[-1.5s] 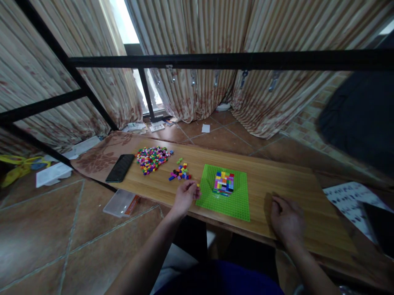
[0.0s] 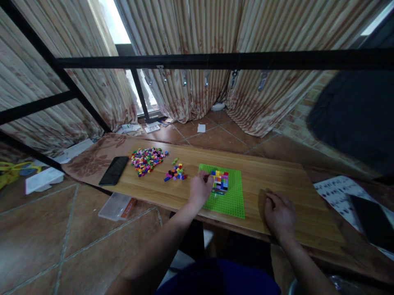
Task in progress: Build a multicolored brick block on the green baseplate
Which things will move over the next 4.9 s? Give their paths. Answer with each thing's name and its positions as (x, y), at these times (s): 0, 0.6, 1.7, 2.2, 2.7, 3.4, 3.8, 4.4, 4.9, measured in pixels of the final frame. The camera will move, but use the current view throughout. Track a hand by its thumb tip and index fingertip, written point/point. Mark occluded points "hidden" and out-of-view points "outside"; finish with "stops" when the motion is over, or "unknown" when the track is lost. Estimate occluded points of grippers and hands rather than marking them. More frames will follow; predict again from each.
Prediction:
left hand: (210, 177)/(212, 179) (212, 178)/(212, 180) (179, 184)/(181, 183) (180, 181)/(184, 176) (179, 181)/(181, 180) (196, 186)/(197, 185) (209, 181)/(210, 181) (213, 179)/(214, 179) (212, 178)/(213, 179)

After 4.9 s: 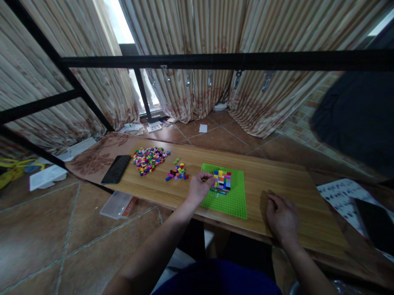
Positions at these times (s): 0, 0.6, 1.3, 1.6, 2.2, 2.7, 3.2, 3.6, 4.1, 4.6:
left hand: (214, 178)/(215, 179) (217, 177)/(215, 178) (218, 177)/(215, 178) (207, 175)/(207, 178) (176, 183)/(176, 182) (176, 181)/(179, 180) (188, 188)/(187, 187) (209, 188)/(206, 187) (214, 183)/(215, 182) (215, 182)/(215, 181)

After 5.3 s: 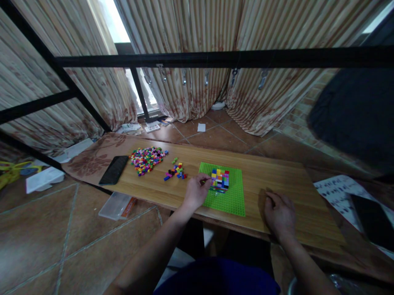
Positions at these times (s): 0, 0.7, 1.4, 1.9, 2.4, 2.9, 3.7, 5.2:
left hand: (211, 181)/(213, 183) (213, 179)/(213, 180) (215, 180)/(212, 179) (205, 176)/(206, 177) (212, 183)/(213, 183) (170, 183)/(172, 179) (168, 178)/(172, 176) (167, 172)/(168, 168)

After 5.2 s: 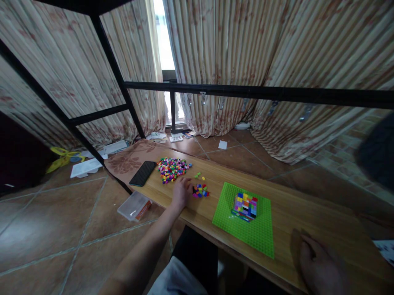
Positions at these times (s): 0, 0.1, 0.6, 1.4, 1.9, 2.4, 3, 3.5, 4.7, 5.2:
left hand: (190, 184)/(191, 180) (181, 182)/(181, 177) (176, 178)/(177, 177) (233, 206)/(237, 207) (238, 207)/(243, 208) (235, 209)/(240, 210) (233, 214)/(239, 205) (221, 219)/(224, 202) (193, 201)/(196, 195) (184, 184)/(188, 182)
right hand: (303, 245)/(300, 238) (303, 245)/(301, 237) (303, 244)/(301, 237) (304, 243)/(300, 236) (304, 243)/(300, 236) (304, 242)/(300, 235) (305, 243)/(300, 235) (305, 243)/(301, 237) (270, 239)/(266, 228) (237, 236)/(232, 224)

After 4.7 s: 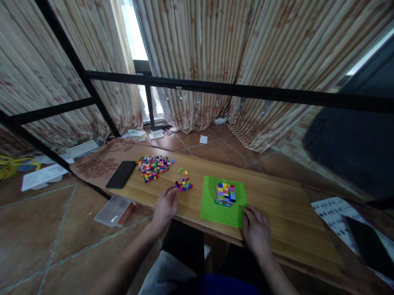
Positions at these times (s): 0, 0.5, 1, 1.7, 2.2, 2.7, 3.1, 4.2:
blue brick: (174, 188) (174, 188) (173, 189) (225, 195) (236, 193) hidden hidden (250, 205)
left hand: (177, 195)/(180, 190) (167, 181)/(171, 178) stops
right hand: (244, 217)/(241, 209) (218, 220)/(213, 210) (174, 190)/(171, 190) (226, 199)/(225, 195) (238, 195)/(236, 193) (228, 189)/(224, 189) (228, 188)/(224, 188) (251, 203)/(249, 201)

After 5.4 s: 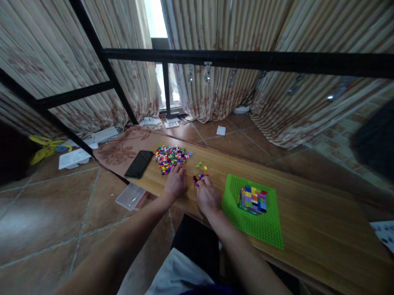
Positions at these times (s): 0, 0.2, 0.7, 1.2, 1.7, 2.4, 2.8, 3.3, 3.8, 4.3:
red brick: hidden hidden hidden hidden hidden hidden (215, 189) (223, 194) (254, 194) hidden
small bunch of multicolored bricks: (200, 176) (200, 176) (200, 176) (201, 179) (198, 182) (204, 185) stops
right hand: (196, 185)/(195, 187) (199, 185)/(196, 186) (206, 185)/(201, 184) (197, 166)/(197, 159) (195, 184)/(193, 180) (193, 199)/(189, 198) (216, 191)/(212, 184) (226, 196)/(220, 190) (258, 194)/(253, 193) (256, 193)/(251, 193)

